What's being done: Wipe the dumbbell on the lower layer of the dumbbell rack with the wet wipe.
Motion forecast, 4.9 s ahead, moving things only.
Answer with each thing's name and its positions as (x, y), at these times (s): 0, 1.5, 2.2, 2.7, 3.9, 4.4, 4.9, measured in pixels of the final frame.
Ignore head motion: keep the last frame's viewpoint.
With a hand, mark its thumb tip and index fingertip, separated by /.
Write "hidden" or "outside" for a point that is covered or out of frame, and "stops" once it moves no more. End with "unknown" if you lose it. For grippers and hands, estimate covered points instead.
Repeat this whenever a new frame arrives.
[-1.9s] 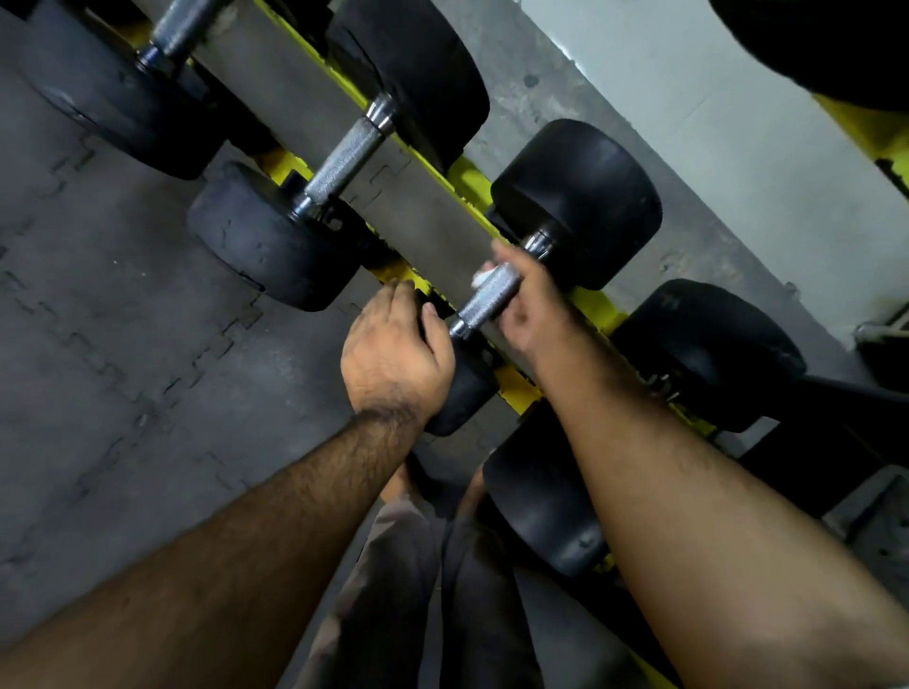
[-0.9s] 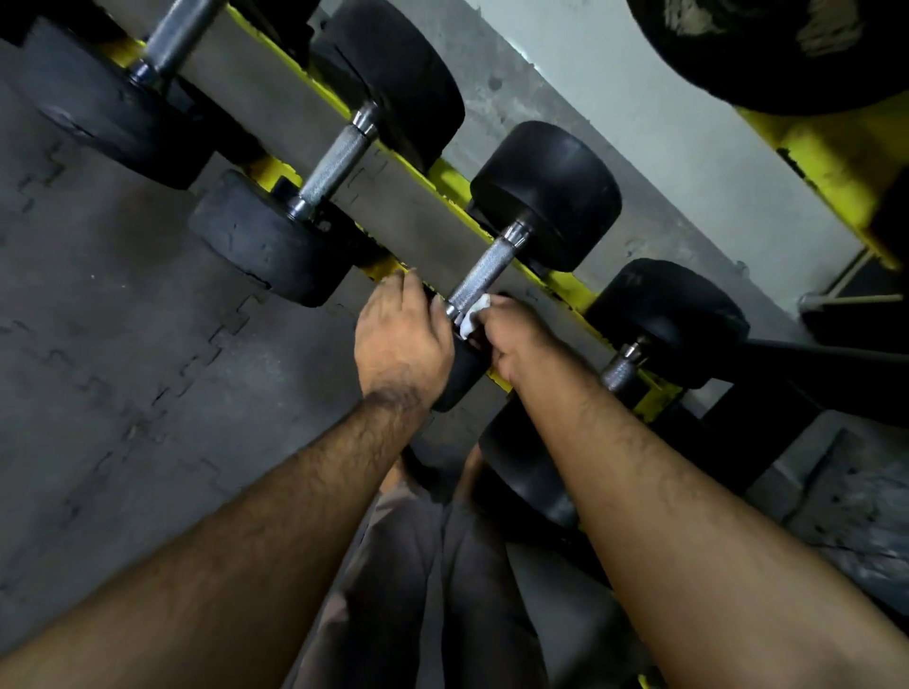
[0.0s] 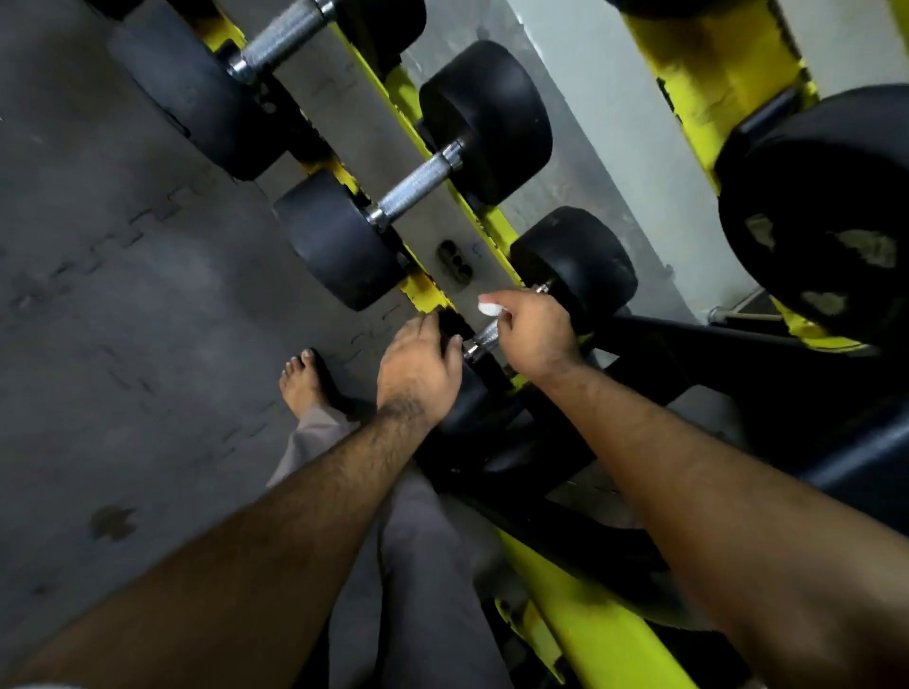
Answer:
white wet wipe: (490, 308) (520, 290) (520, 294) hidden hidden (536, 338) (498, 337)
left hand: (456, 334)/(432, 320) (436, 327)/(422, 315) stops
right hand: (505, 312)/(481, 292) (526, 323)/(514, 308) (525, 340)/(511, 307) (508, 342)/(491, 320) (508, 343)/(488, 324) (537, 338)/(531, 329) (506, 314)/(498, 310)

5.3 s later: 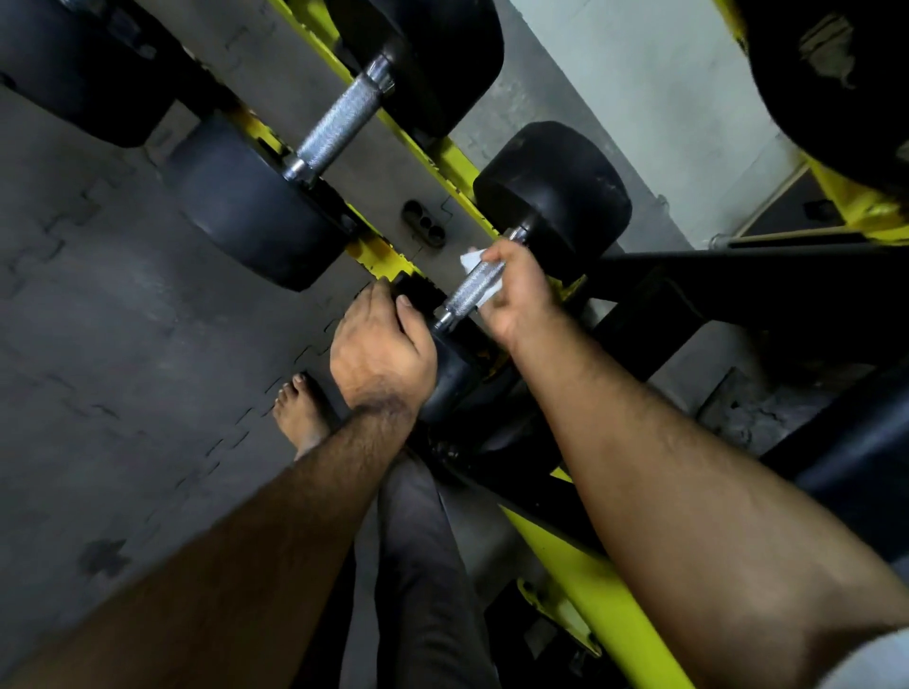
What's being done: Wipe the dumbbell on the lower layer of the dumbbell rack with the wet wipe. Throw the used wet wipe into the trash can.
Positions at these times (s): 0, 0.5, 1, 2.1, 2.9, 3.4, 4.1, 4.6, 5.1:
white wet wipe: (480, 274) (470, 273) (460, 292) (455, 302) (348, 317) hidden hidden hidden hidden
left hand: (398, 299)/(388, 293) (399, 299)/(388, 289) (402, 301)/(388, 286) (403, 300)/(391, 293) (189, 339)/(169, 314) unknown
right hand: (479, 263)/(478, 257) (469, 254)/(475, 256) (459, 262)/(465, 268) (447, 271)/(439, 294) (343, 297)/(324, 275) unknown

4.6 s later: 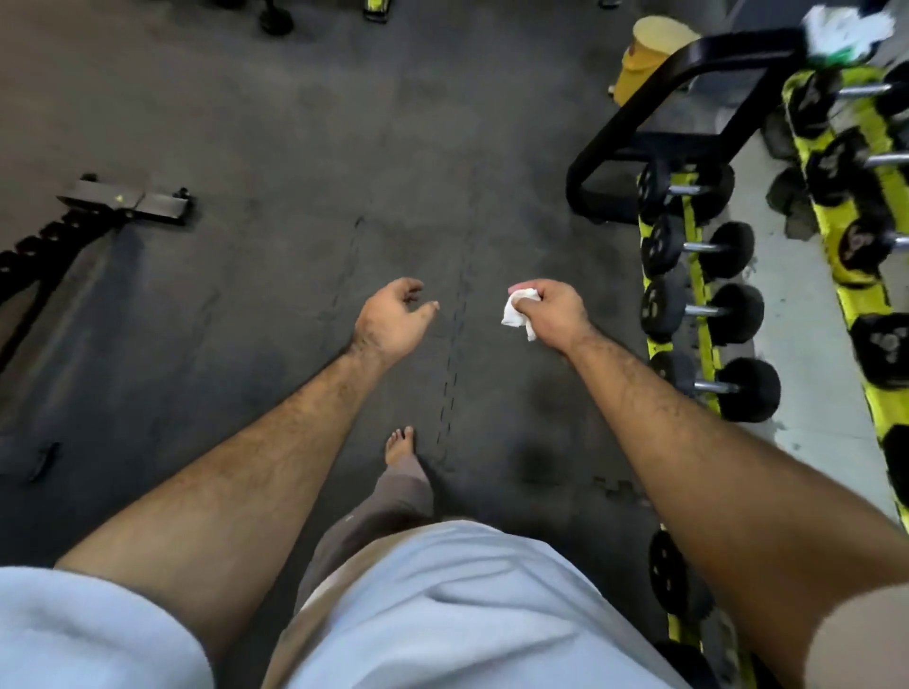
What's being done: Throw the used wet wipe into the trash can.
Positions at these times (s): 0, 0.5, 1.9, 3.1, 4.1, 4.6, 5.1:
white wet wipe: (520, 311) (525, 81) outside outside hidden hidden hidden
left hand: (437, 304)/(421, 294) (454, 60)/(446, 53) outside outside outside outside outside
right hand: (523, 304)/(511, 298) (522, 81)/(514, 77) outside outside outside outside outside

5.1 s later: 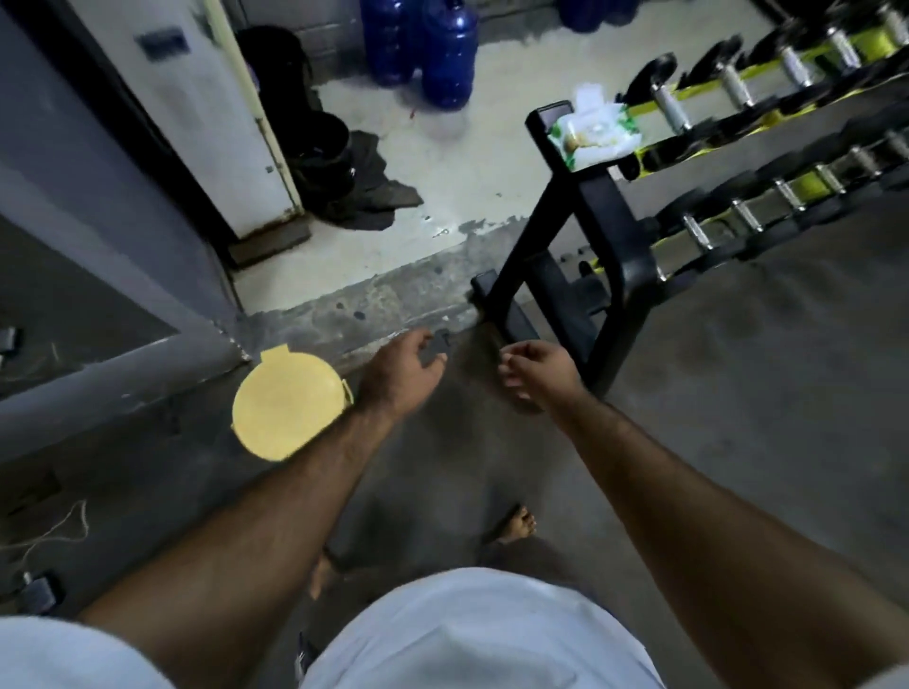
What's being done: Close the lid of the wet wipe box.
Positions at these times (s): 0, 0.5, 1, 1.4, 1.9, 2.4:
white and green wet wipe pack with flip lid: (596, 135) (596, 135) (592, 131) (575, 157) (582, 152) (573, 163)
left hand: (443, 356)/(431, 338) (618, 250)/(602, 239) (597, 129)/(584, 128) (582, 104)/(571, 105) (599, 115)/(594, 123) (586, 145)/(585, 135)
right hand: (509, 363)/(505, 363) (651, 249)/(642, 246) (625, 135)/(625, 145) (616, 116)/(609, 116) (603, 100)/(602, 115) (602, 129)/(603, 114)

